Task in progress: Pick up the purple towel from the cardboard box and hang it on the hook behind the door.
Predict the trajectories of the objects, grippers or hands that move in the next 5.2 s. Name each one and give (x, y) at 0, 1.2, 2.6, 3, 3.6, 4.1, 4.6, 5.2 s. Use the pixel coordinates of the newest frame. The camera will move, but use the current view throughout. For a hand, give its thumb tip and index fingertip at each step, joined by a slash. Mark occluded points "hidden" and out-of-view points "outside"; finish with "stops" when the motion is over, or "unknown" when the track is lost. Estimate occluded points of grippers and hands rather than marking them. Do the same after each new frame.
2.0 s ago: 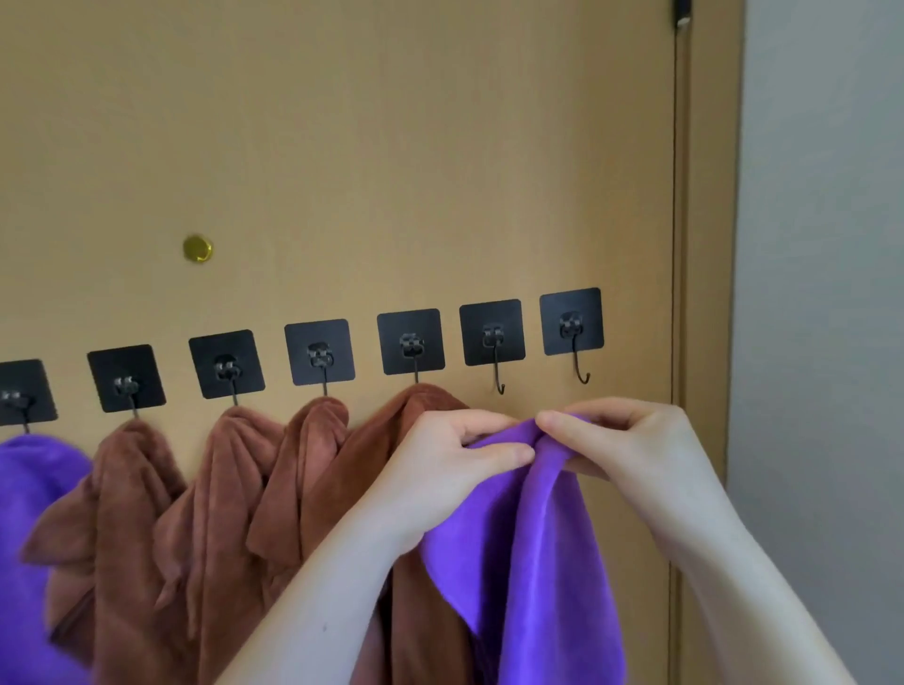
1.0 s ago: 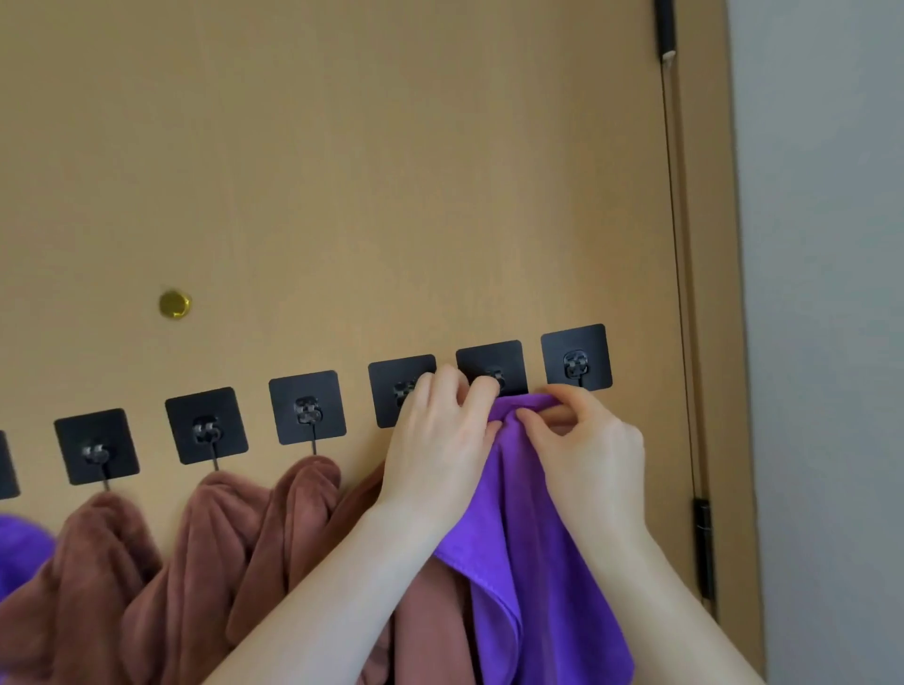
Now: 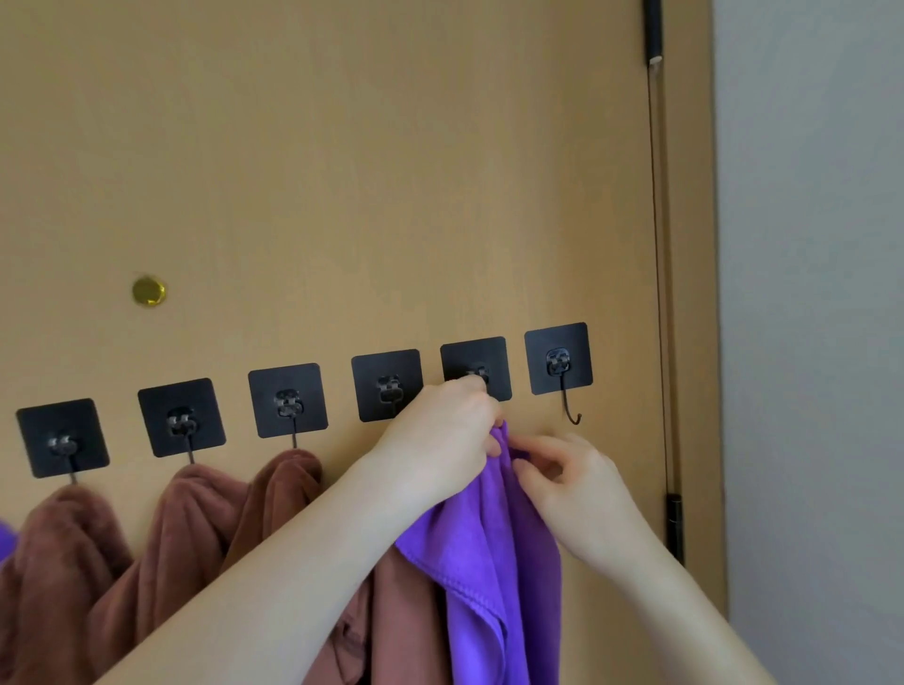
purple towel: (494, 572) (494, 599) (497, 569) (499, 568) (496, 563) (498, 561) (508, 570) (506, 609)
left hand: (498, 429)/(490, 429) (475, 422)/(478, 434) (499, 428)/(498, 436) (493, 427)/(491, 440) (496, 425)/(497, 424) (497, 425)/(496, 417) (492, 438)/(498, 417) outside/(386, 680)
right hand: (520, 458)/(496, 435) (472, 516)/(448, 503) (493, 657)/(471, 652) (495, 680)/(473, 670) outside outside outside outside

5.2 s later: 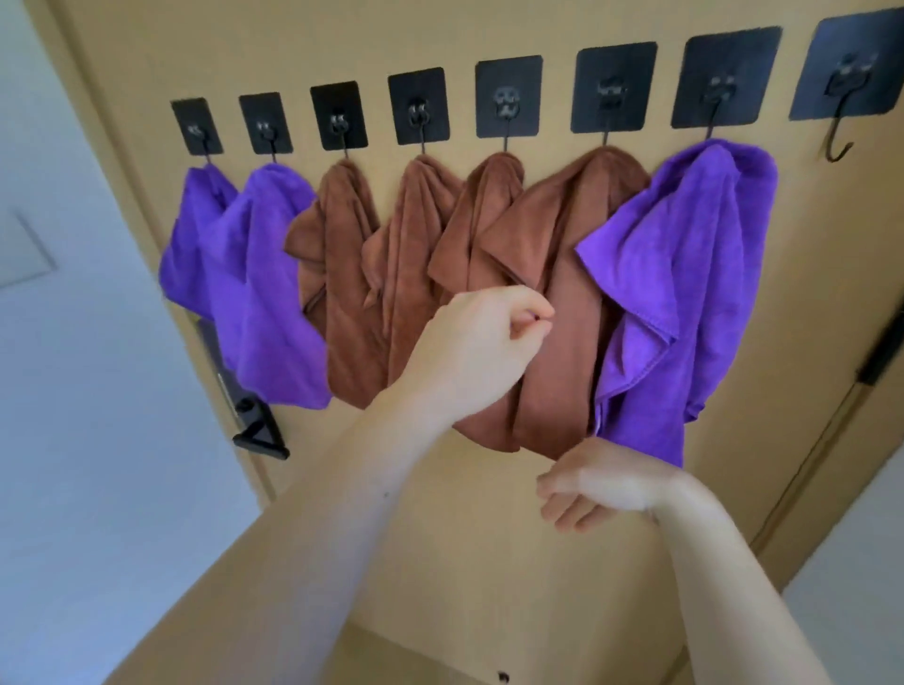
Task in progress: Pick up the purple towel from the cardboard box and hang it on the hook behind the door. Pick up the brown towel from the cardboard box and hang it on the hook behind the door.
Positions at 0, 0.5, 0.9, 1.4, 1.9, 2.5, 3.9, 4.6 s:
left hand: (550, 325)/(557, 317) (133, 593)/(153, 580) outside unknown
right hand: (541, 487)/(542, 502) (238, 625)/(236, 632) outside outside unknown

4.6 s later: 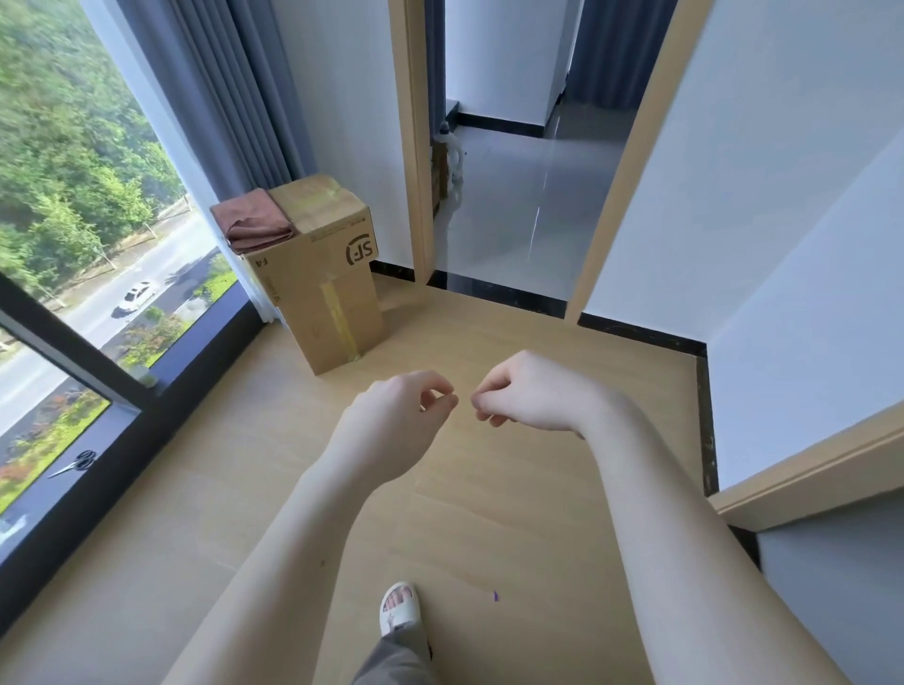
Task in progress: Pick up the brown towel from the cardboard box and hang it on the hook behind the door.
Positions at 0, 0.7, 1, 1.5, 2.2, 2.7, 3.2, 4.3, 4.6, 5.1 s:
left hand: (451, 392)/(453, 391) (336, 292)/(342, 302) (327, 261)/(334, 271) (346, 208)/(350, 223) (309, 191)/(311, 202) (243, 177)/(248, 186) (223, 166)/(230, 174) (215, 193)/(214, 200) (218, 195)/(207, 206) (213, 196)/(204, 193)
right hand: (474, 397)/(472, 416) (366, 291)/(362, 302) (356, 261)/(354, 270) (370, 195)/(368, 205) (329, 176)/(326, 184) (267, 164)/(265, 171) (242, 158)/(239, 166) (243, 178)/(248, 181) (246, 185)/(257, 185) (240, 176)/(238, 173)

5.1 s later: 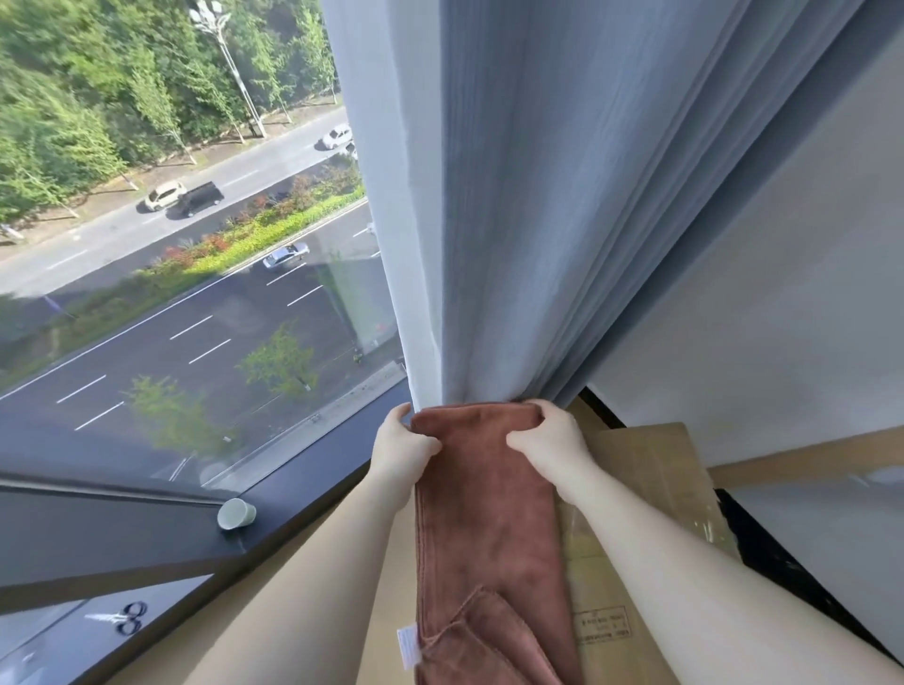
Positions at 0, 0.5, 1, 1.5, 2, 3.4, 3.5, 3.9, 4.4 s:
brown towel: (490, 544) (509, 582) (699, 651) hidden hidden hidden hidden hidden hidden
left hand: (434, 449)/(421, 408) (492, 443)/(465, 449) (722, 502)/(656, 490) unknown
right hand: (513, 439)/(510, 413) (559, 468)/(562, 455) (814, 539)/(804, 527) unknown

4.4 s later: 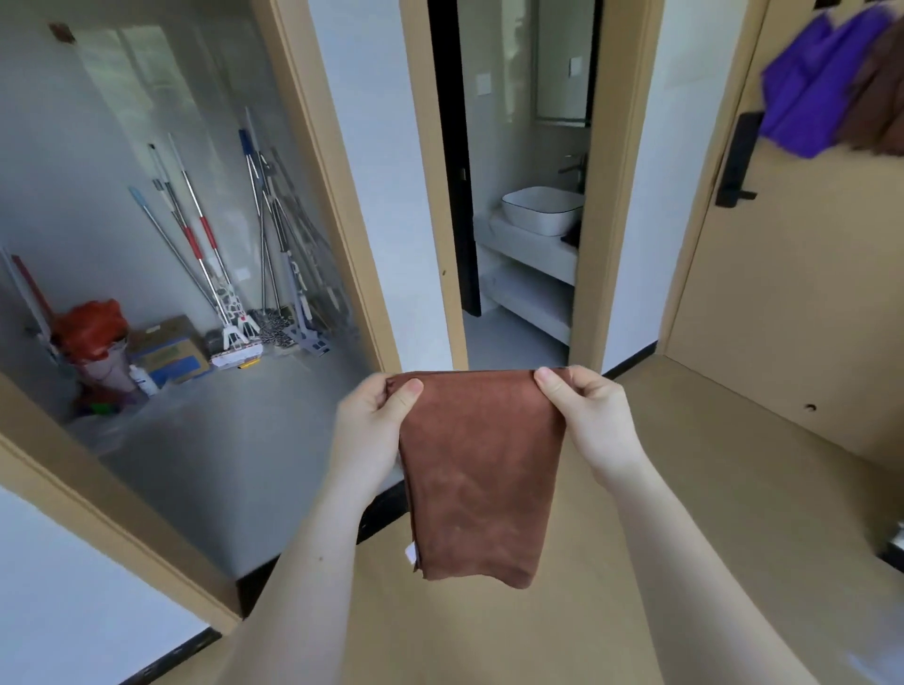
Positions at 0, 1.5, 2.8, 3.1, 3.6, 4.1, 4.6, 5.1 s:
brown towel: (480, 475) (738, 289) (838, 216) (863, 213) outside outside outside outside
left hand: (413, 383)/(420, 389) (708, 230)/(707, 239) (834, 159)/(837, 163) (863, 153)/(867, 157) outside outside outside outside
right hand: (540, 372)/(542, 398) (820, 234)/(812, 262) outside outside outside outside outside outside

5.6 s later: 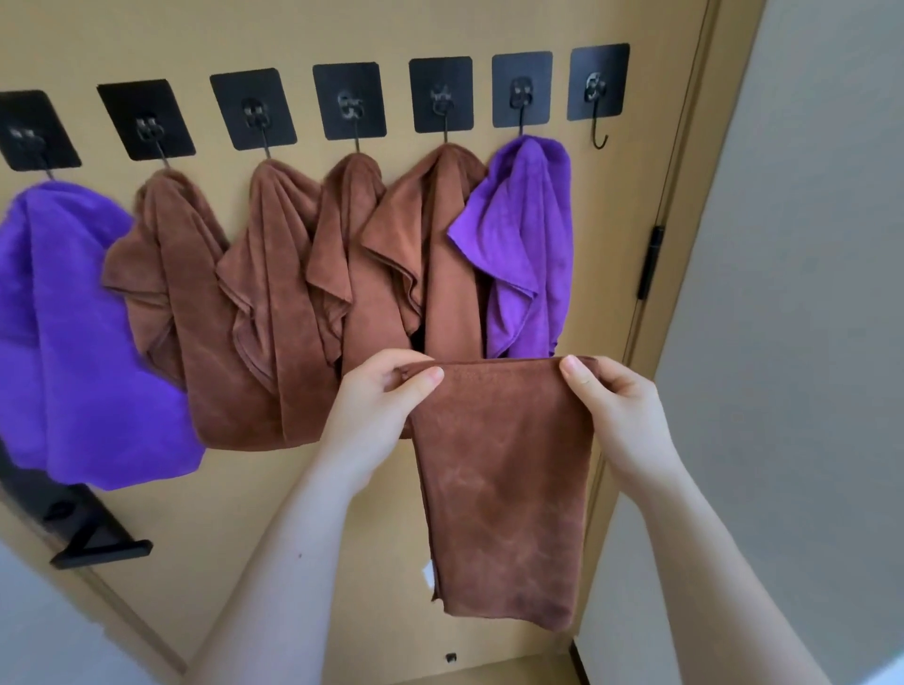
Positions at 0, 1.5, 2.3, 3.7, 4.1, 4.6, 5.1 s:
brown towel: (506, 487) (653, 247) (621, 207) (608, 263) (599, 278) stops
left hand: (436, 374)/(439, 363) (679, 177)/(658, 181) (620, 98)/(623, 77) (612, 141)/(608, 144) (604, 133)/(586, 152) (601, 130)/(582, 153) (607, 132)/(594, 159)
right hand: (564, 357)/(556, 384) (695, 149)/(669, 158) (665, 101)/(667, 96) (611, 168)/(594, 164) (608, 187)/(595, 188) (584, 180)/(559, 173) (577, 220)/(554, 214)

